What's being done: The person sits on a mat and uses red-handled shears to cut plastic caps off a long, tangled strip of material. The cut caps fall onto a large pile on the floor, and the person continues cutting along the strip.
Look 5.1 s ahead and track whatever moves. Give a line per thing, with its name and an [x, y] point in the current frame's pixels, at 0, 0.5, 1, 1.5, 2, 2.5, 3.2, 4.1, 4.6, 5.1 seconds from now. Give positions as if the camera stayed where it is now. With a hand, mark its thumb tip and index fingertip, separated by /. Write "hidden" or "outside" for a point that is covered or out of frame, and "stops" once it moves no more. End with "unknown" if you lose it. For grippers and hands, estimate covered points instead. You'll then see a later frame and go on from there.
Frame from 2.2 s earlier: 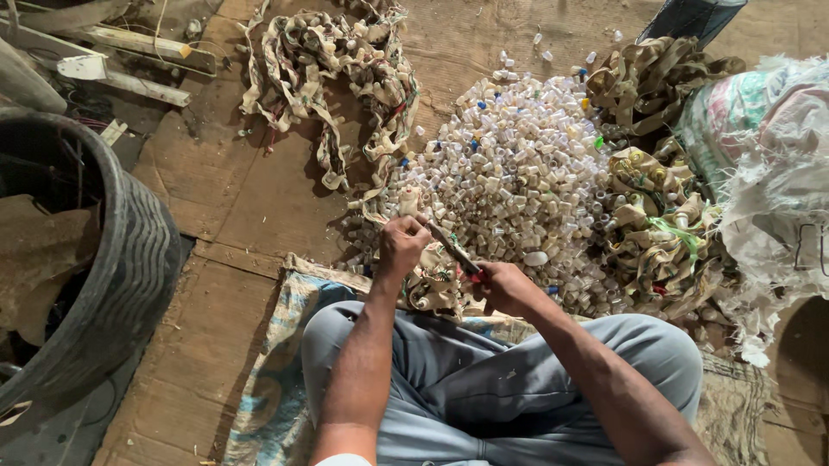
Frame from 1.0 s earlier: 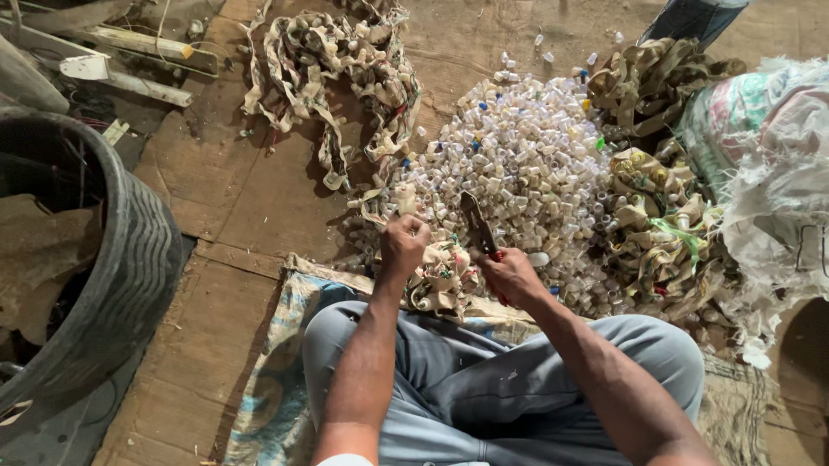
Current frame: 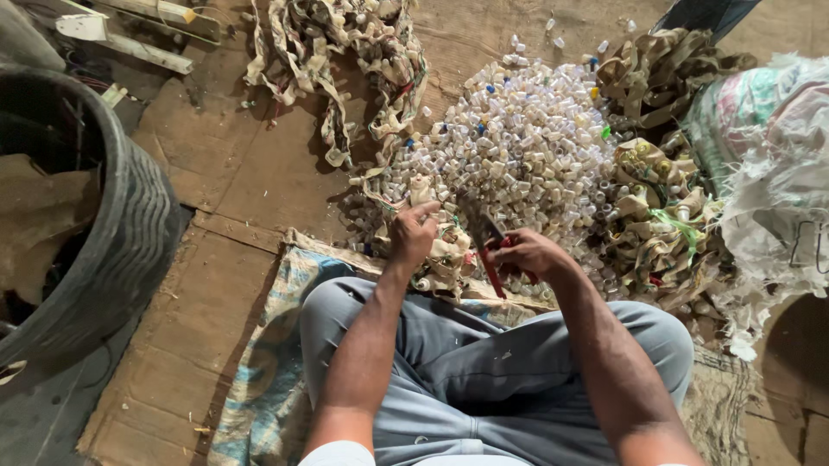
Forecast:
red-handled shears: [487, 241] [488, 248] [539, 197] [544, 198] [524, 201] [515, 198] [477, 230] [480, 237] [503, 224] [501, 233]
long beige strip with plastic caps: [438, 251] [442, 247] [457, 234] [467, 237] [454, 243] [447, 253] stops
left hand: [433, 217]/[437, 206] [433, 209]/[436, 198] [460, 222]/[452, 237] [462, 226]/[445, 213] [478, 235]/[473, 226] [467, 225]/[469, 225] [437, 201]/[438, 200] [448, 213]/[446, 203] [431, 199]/[435, 197] [434, 205]/[443, 201]
right hand: [491, 258]/[490, 256] [492, 264]/[488, 256] [508, 214]/[508, 195] [493, 218]/[501, 203] [486, 224]/[492, 211] [494, 215]/[498, 206] [489, 266]/[477, 238] [479, 262]/[476, 260] [490, 237]/[495, 253] [488, 245]/[497, 259]

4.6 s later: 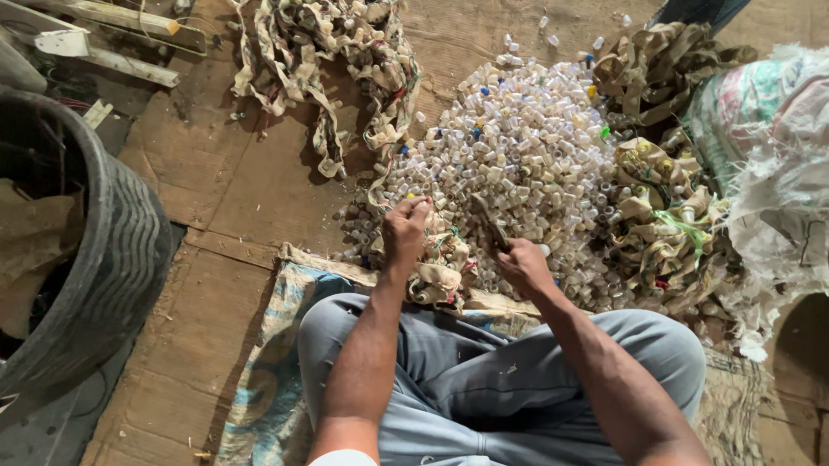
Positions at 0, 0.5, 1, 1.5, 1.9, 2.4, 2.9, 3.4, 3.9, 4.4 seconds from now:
red-handled shears: [496, 236] [495, 244] [508, 276] [508, 276] [508, 276] [496, 260] [481, 237] [460, 246] [462, 247] [483, 235]
left hand: [423, 207]/[427, 204] [427, 214]/[436, 209] [456, 232]/[465, 233] [466, 240]/[469, 231] [449, 231]/[459, 219] [449, 217]/[447, 218] [430, 209]/[429, 207] [421, 212]/[424, 212] [426, 216]/[428, 219] [407, 207]/[410, 209]
right hand: [485, 243]/[491, 259] [484, 251]/[494, 265] [474, 235]/[468, 231] [479, 236]/[469, 231] [502, 221]/[494, 218] [504, 266]/[518, 252] [485, 261]/[494, 261] [479, 277]/[476, 268] [475, 275]/[482, 263] [483, 254]/[488, 266]

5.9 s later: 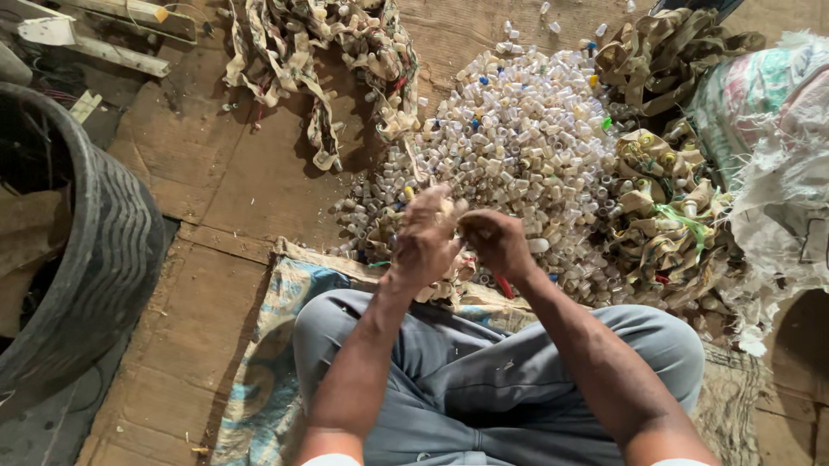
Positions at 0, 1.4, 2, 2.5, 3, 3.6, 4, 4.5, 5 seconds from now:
red-handled shears: [500, 277] [488, 240] [469, 238] [466, 238] [467, 238] [468, 236] [464, 231] [490, 232] [490, 257]
left hand: [458, 234]/[459, 208] [428, 201]/[427, 208] [420, 196]/[420, 196] [421, 201]/[425, 206] [422, 201]/[427, 211] [426, 205]/[431, 218] [427, 200]/[427, 205] [419, 194]/[420, 194] [401, 211]/[404, 219]
right hand: [467, 229]/[462, 220] [487, 256]/[500, 267] [472, 265]/[475, 263] [465, 264]/[474, 262] [472, 266]/[471, 255] [470, 258]/[477, 249] [460, 252]/[466, 268] [481, 247]/[490, 259] [486, 239]/[485, 238]

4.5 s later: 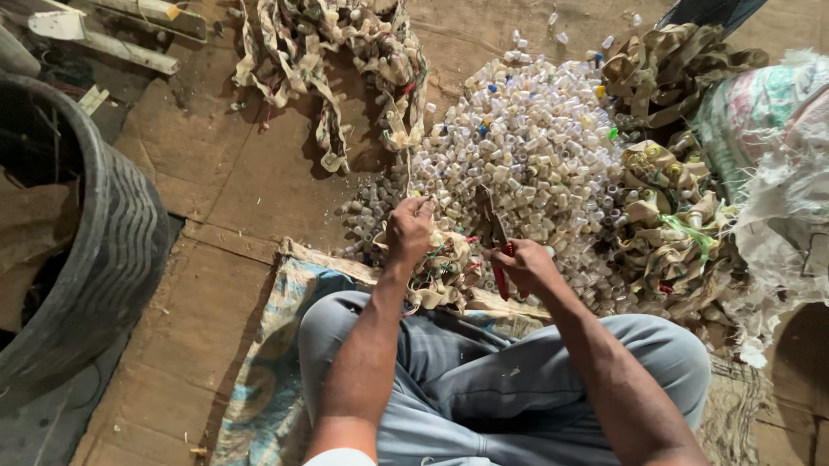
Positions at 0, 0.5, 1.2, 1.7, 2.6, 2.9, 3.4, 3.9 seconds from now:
red-handled shears: [497, 239] [496, 264] [497, 281] stops
long beige strip with plastic caps: [438, 263] [438, 261] [450, 261] [438, 263] [471, 214] [471, 219] [468, 237] [473, 257]
tangled heap of beige strips: [333, 57] [333, 57] [333, 57] [333, 57] [331, 37] [325, 33] [330, 60] [330, 60]
left hand: [428, 199]/[429, 200] [410, 216]/[413, 224] [465, 221]/[458, 206] [420, 134]/[411, 121] [312, 122]/[309, 105] [322, 105]/[315, 92] [480, 232]/[468, 212] [478, 239]/[481, 223]
right hand: [489, 254]/[497, 267] [493, 246]/[492, 245] [481, 244]/[476, 231] [466, 257]/[460, 247] [628, 208]/[624, 193] [578, 212]/[570, 205] [483, 230]/[475, 223] [489, 233]/[485, 227]

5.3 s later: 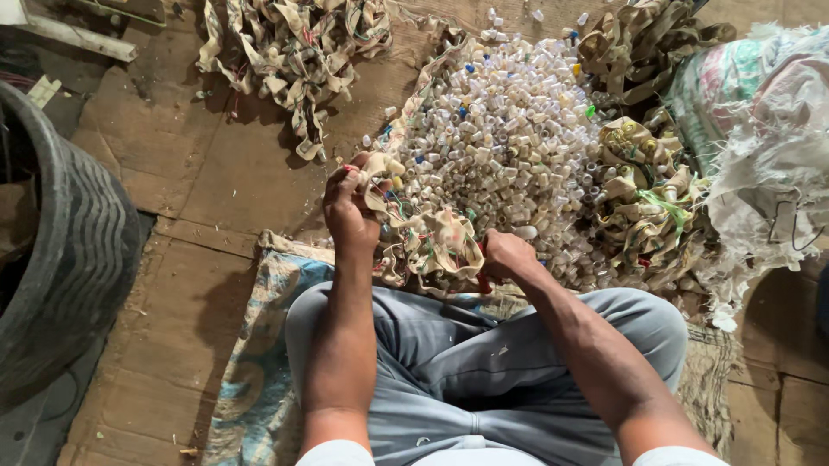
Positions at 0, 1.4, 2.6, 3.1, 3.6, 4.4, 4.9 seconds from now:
red-handled shears: [483, 269] [483, 214] [460, 221] [456, 218] [474, 215] [506, 265] [506, 265]
long beige strip with plastic caps: [421, 233] [432, 236] [429, 243] [429, 246] [424, 235] [456, 243] [455, 246]
left hand: [352, 174]/[353, 165] [410, 187]/[411, 181] [416, 192]/[417, 183] [412, 187]/[413, 184] [388, 181]/[393, 173] [438, 205]/[443, 207] [461, 206]/[460, 203]
right hand: [486, 277]/[493, 261] [483, 232]/[483, 235] [463, 250]/[479, 237] [459, 243]/[458, 249] [476, 232]/[483, 247] [477, 205]/[472, 202] [469, 220]/[471, 205]

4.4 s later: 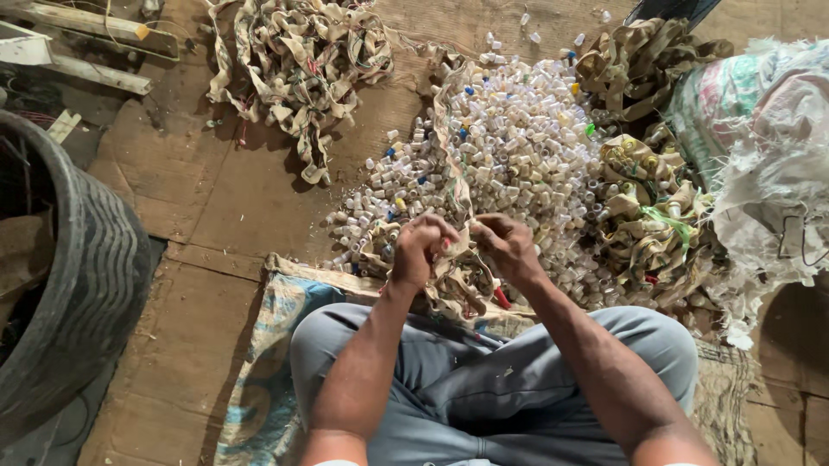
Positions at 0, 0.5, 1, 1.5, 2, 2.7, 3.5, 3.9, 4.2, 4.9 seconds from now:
long beige strip with plastic caps: [456, 265] [456, 267] [457, 268] [464, 275] [479, 265] [272, 269] [313, 270] [315, 280] [309, 294] [286, 324]
left hand: [436, 228]/[441, 230] [460, 229]/[459, 225] [459, 229]/[455, 232] [464, 237]/[473, 233] [455, 289]/[424, 233] [117, 277]/[105, 269] [296, 270]/[285, 257] [188, 327]/[187, 322] [173, 342]/[177, 344] [251, 309]/[231, 286]
right hand: [476, 227]/[471, 224] [468, 242]/[469, 227] [482, 233]/[476, 239] [472, 232]/[467, 232] [573, 181]/[557, 171] [555, 183]/[535, 182] [477, 216]/[470, 217] [516, 205]/[510, 202] [524, 192]/[518, 194] [486, 221]/[474, 212]

